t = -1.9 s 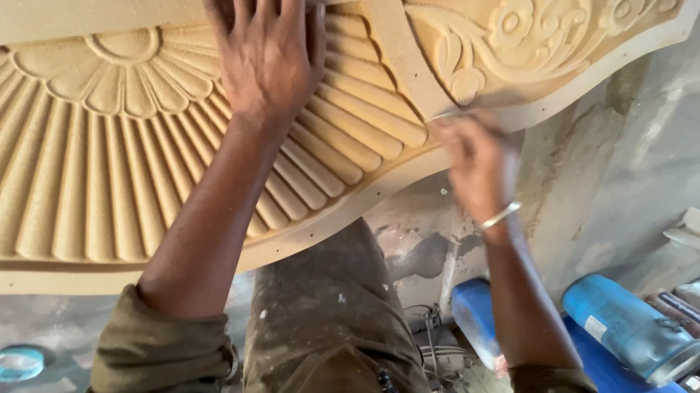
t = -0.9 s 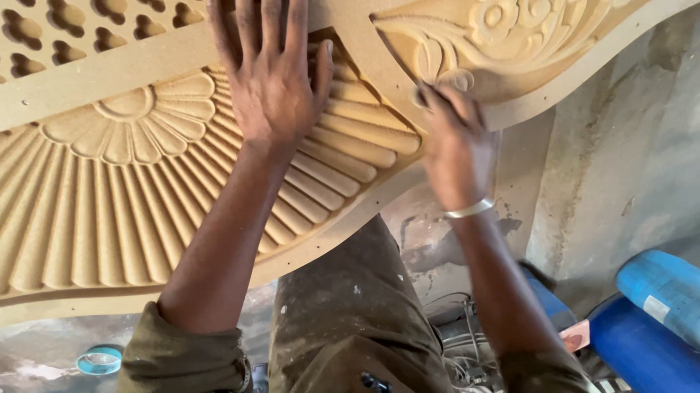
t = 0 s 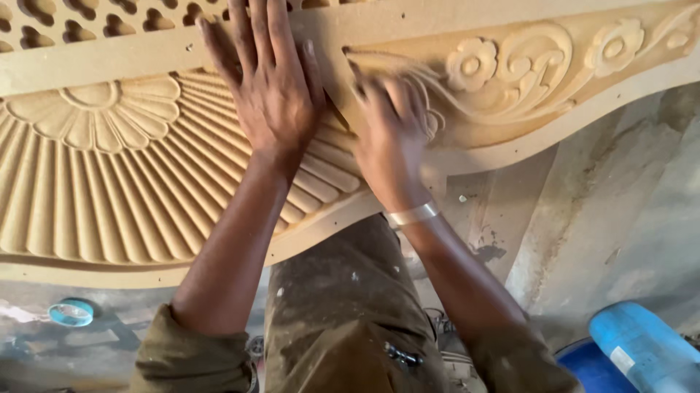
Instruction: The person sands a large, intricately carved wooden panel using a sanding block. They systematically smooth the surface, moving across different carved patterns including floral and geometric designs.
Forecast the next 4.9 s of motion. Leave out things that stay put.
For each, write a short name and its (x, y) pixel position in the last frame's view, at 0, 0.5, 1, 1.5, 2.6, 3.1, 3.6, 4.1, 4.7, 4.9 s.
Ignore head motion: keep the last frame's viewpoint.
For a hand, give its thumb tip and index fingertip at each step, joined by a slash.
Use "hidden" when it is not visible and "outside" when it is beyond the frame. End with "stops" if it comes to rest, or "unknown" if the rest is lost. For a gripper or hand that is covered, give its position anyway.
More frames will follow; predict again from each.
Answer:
small folded piece of sandpaper: (360, 87) (373, 113) (410, 155) (479, 126) (472, 131) (419, 133) hidden hidden (543, 82) (487, 115)
left hand: (301, 41)/outside (289, 34)/outside (366, 65)/(350, 8) (355, 67)/(339, 15) (337, 52)/(291, 10) (330, 48)/(290, 8) (322, 52)/(277, 2) (409, 57)/(380, 3) (406, 63)/(378, 1) (404, 59)/outside
right hand: (376, 110)/(372, 95) (389, 124)/(382, 111) (436, 150)/(431, 136) (460, 138)/(445, 124) (465, 138)/(450, 126) (437, 134)/(426, 124) (470, 133)/(454, 129) (525, 94)/(509, 95) (533, 85)/(508, 87) (513, 93)/(498, 97)

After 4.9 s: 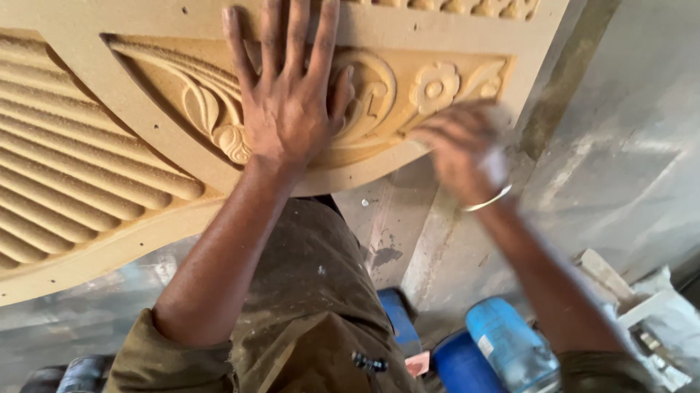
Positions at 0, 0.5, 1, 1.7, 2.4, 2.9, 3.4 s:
small folded piece of sandpaper: (416, 140) (410, 151) (449, 124) (504, 90) (467, 54) (185, 46) (139, 17)
left hand: (346, 67)/outside (342, 66)/outside (344, 62)/outside (360, 66)/outside (339, 68)/(330, 2) unknown
right hand: (440, 124)/(427, 125) (452, 131)/(435, 124) (469, 137)/(448, 118) (495, 77)/(509, 80) (443, 53)/(455, 38) (178, 51)/(188, 35) (147, 26)/(153, 23)

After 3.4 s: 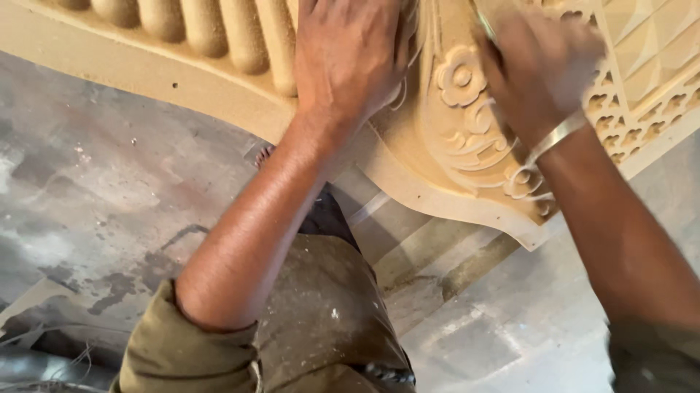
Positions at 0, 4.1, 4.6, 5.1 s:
small folded piece of sandpaper: (483, 24) hidden (542, 102) (522, 102)
right hand: (480, 33)/(493, 36) (501, 32)/(521, 31) (537, 83)/(553, 90) (505, 92)/(521, 89)

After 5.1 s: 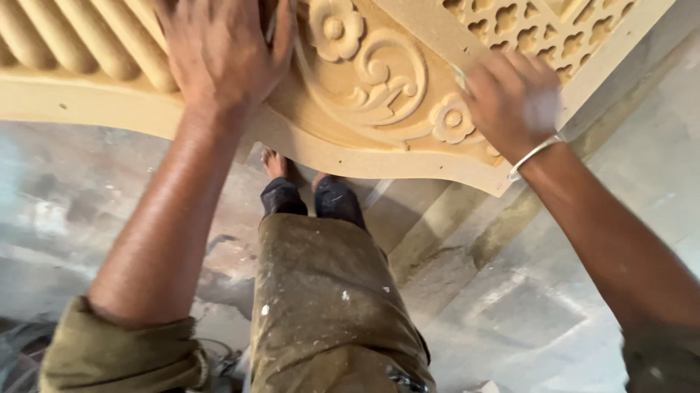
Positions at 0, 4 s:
left hand: (283, 12)/outside (464, 178)/(468, 172)

